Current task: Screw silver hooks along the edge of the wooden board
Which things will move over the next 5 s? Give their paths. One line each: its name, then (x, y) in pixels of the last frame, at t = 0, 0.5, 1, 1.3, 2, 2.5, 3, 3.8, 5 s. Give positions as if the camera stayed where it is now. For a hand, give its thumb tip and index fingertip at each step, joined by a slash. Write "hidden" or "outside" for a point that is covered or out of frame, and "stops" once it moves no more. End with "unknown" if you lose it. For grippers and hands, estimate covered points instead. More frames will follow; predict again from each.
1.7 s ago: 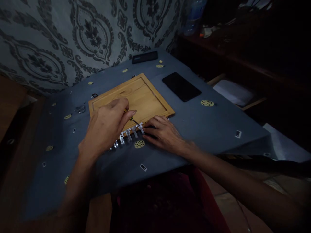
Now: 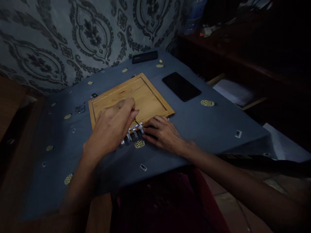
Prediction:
yellow and black screwdriver: (135, 119) (134, 119) (135, 121) (116, 110) (129, 119) (131, 119) (133, 120) (114, 113) (132, 118)
left hand: (135, 111)/(133, 114) (133, 112)/(135, 112) (133, 115)/(136, 114) (112, 104)/(115, 105) (128, 112)/(128, 115) (130, 113)/(130, 116) (133, 115)/(131, 118) (112, 106)/(111, 110) (132, 113)/(127, 119)

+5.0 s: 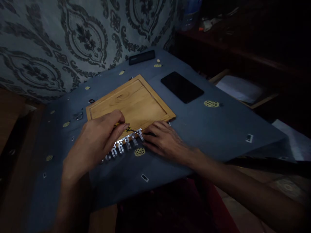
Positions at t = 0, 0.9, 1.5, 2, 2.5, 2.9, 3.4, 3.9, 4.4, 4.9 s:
yellow and black screwdriver: (127, 128) (126, 126) (127, 127) (132, 129) (127, 124) (123, 120) (118, 115) (117, 125) (113, 126) (113, 126)
left hand: (127, 124)/(123, 129) (126, 123)/(126, 123) (127, 124)/(124, 128) (122, 127)/(127, 129) (121, 124)/(130, 124) (122, 123)/(133, 123) (107, 114)/(109, 115) (114, 123)/(114, 122) (145, 141)/(135, 134) (143, 140)/(138, 136)

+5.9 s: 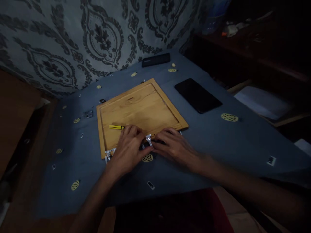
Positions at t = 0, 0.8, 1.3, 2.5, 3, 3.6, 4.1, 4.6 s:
yellow and black screwdriver: (122, 128) (121, 127) (120, 136) (134, 133) (139, 133) (146, 134) (144, 132) (143, 133)
left hand: (152, 148)/(147, 140) (115, 131)/(115, 131) (109, 133)/(108, 132) (126, 129)/(126, 128) (134, 133)/(137, 133) (147, 132)/(140, 130) (143, 131)/(148, 124) (143, 131)/(145, 124)

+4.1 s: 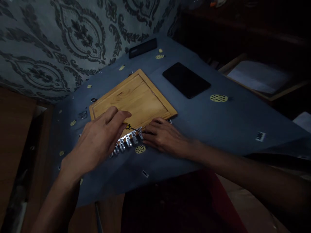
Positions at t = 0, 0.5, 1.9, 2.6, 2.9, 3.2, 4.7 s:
yellow and black screwdriver: (127, 126) (127, 127) (130, 127) (123, 124) (124, 125) (125, 124) (121, 116)
left hand: (124, 124)/(131, 116) (126, 124)/(128, 117) (125, 126)/(130, 121) (127, 124)/(123, 118) (126, 124)/(122, 115) (126, 126)/(125, 112) (116, 113)/(110, 115)

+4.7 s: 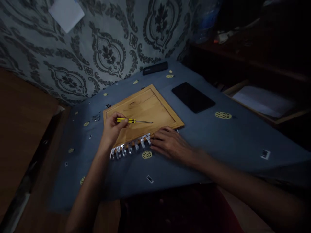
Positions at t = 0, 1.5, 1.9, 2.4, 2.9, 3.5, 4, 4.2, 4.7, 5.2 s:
yellow and black screwdriver: (132, 121) (136, 123) (136, 123) (136, 123) (138, 115) (154, 115) (151, 120) (149, 120) (148, 124) (141, 129)
left hand: (130, 118)/(123, 119) (148, 145)/(143, 127) (149, 146)/(144, 127) (149, 146)/(143, 130) stops
right hand: (149, 145)/(149, 146) (149, 146)/(148, 144) (149, 145)/(147, 144) (146, 123)/(140, 120) (136, 117)/(132, 113) (149, 115)/(150, 112) (146, 121)/(148, 120) (146, 122)/(149, 122) (144, 126)/(152, 126) (139, 127)/(135, 126)

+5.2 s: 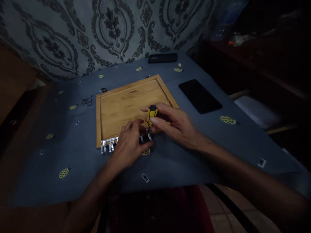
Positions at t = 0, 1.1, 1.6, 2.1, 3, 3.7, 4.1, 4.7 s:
yellow and black screwdriver: (151, 121) (151, 123) (162, 105) (160, 118) (160, 120) (150, 121) (154, 121) (154, 123)
right hand: (150, 118)/(143, 117) (144, 126)/(148, 123) (162, 97)/(159, 98) (158, 112)/(157, 112) (158, 117)/(155, 113) (147, 122)/(142, 117) (144, 123)/(149, 120) (146, 125)/(148, 120)

